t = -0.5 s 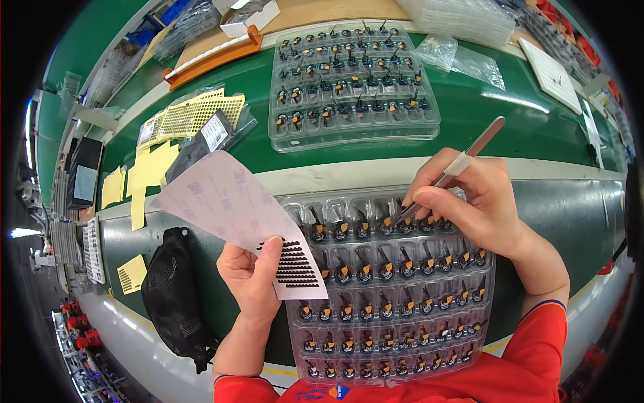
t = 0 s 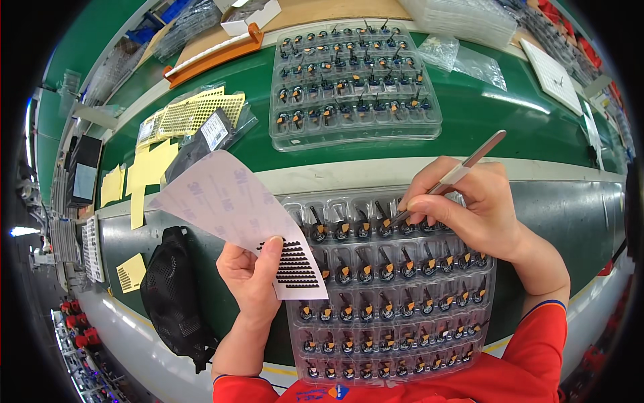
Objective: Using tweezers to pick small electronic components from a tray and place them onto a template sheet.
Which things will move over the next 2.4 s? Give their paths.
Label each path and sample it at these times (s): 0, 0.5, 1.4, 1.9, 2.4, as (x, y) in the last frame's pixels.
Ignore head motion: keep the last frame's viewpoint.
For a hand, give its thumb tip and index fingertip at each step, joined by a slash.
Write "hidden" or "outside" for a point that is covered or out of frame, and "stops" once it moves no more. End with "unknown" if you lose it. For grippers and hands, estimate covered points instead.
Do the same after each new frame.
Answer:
white backing sheet with black adhesive dots: (252, 217) (252, 215) (283, 224) (309, 240) (311, 241)
metal tweezers: (450, 178) (452, 173) (474, 182) (415, 237) (413, 233)
left hand: (265, 238)/(263, 226) (266, 238)/(265, 226) (289, 259)/(291, 234) (314, 273)/(317, 245) (318, 274)/(319, 247)
right hand: (419, 201)/(415, 199) (423, 193)/(421, 191) (472, 179)/(445, 176) (391, 256)/(373, 250) (387, 251)/(373, 247)

